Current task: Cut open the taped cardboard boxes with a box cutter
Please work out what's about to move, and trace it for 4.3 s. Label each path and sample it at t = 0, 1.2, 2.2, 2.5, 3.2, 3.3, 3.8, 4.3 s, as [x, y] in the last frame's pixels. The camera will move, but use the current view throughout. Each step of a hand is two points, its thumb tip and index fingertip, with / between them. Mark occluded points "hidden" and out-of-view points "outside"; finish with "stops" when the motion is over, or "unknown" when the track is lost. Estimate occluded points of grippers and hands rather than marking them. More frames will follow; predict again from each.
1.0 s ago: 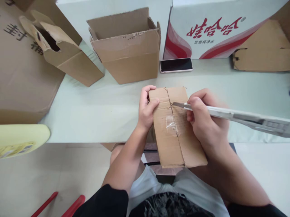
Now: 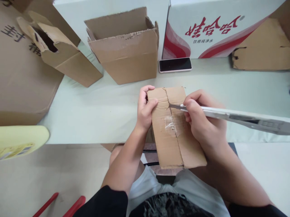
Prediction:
white box cutter: [230, 116] [229, 116] [227, 114] [226, 114] stops

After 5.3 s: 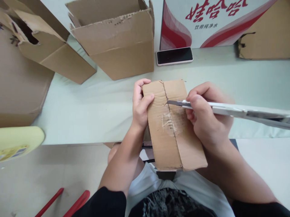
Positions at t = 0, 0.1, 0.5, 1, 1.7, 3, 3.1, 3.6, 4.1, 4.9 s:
white box cutter: [230, 110] [230, 110] [229, 110] [226, 110] [224, 109] [224, 109] [224, 109] [223, 109] stops

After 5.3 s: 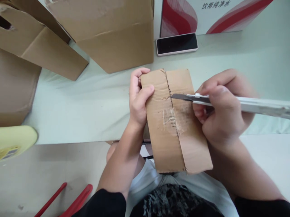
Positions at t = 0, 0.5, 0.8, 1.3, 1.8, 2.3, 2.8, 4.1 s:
white box cutter: [240, 105] [242, 105] [242, 106] [243, 106] [242, 106] [241, 106] [239, 106] [252, 114]
left hand: [154, 88]/[149, 72] [153, 87]/[149, 72] [154, 88]/[149, 72] [153, 88]/[149, 72] [154, 88]/[149, 72] [154, 87]/[149, 72] [152, 82]/[150, 71] [152, 84]/[149, 72]
right hand: [206, 89]/[205, 102] [206, 90]/[201, 104] [206, 90]/[203, 103] [204, 89]/[204, 103] [206, 90]/[205, 103] [206, 89]/[207, 102] [206, 90]/[206, 99] [205, 94]/[197, 106]

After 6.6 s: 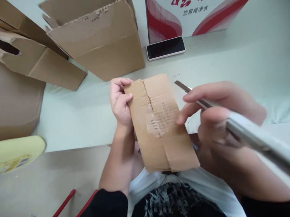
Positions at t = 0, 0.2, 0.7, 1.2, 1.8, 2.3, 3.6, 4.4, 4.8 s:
small taped cardboard box: [159, 122] [167, 123] [161, 123] [150, 100] [148, 98] [149, 99] [148, 94] [147, 91] [146, 91]
white box cutter: [238, 129] [232, 143] [211, 168] [204, 128] [189, 115] [289, 91] [248, 101] [216, 107] [223, 110]
left hand: [133, 92]/[129, 88] [137, 91]/[138, 92] [132, 98]/[134, 94] [111, 94]/[107, 92] [106, 102]/[116, 95] [136, 101]/[145, 102] [137, 99]/[144, 101] [138, 97]/[144, 100] [134, 96]/[141, 99]
right hand: [198, 114]/[175, 107] [174, 105]/[180, 114] [184, 156]/[182, 147] [196, 118]/[191, 121] [172, 112]/[176, 104] [229, 70]/[230, 75] [190, 88]/[187, 90] [179, 96]/[180, 96] [181, 91]/[181, 90]

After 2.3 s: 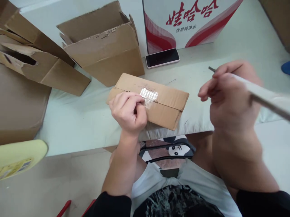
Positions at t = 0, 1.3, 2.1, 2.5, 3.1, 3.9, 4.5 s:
small taped cardboard box: [149, 101] [148, 97] [147, 95] [146, 94] [154, 96] [158, 97] [157, 98]
white box cutter: [251, 92] [226, 100] [203, 106] [209, 108] [220, 112] [195, 120] [195, 121]
left hand: [137, 103]/[145, 105] [138, 102]/[145, 103] [139, 100]/[145, 103] [136, 99]/[142, 101] [120, 94]/[126, 91] [129, 95]/[133, 85] [127, 93]/[128, 95]
right hand: [210, 77]/[212, 80] [183, 91]/[180, 93] [174, 98]/[174, 99] [176, 94]/[176, 93] [190, 88]/[185, 91] [176, 95]/[169, 95] [173, 97]/[166, 97]

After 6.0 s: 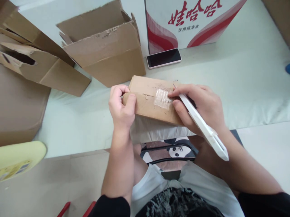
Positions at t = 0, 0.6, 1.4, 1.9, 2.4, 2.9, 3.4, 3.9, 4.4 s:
white box cutter: [201, 124] [206, 125] [206, 125] [208, 126] [207, 125] [208, 125] [208, 125] [211, 126] [218, 129]
right hand: [175, 102]/[170, 99] [178, 101]/[172, 99] [177, 101]/[172, 99] [177, 101]/[172, 99] [177, 101]/[172, 99] [178, 102]/[172, 100] [178, 102]/[172, 99] [179, 101]/[173, 101] [181, 102]/[177, 102]

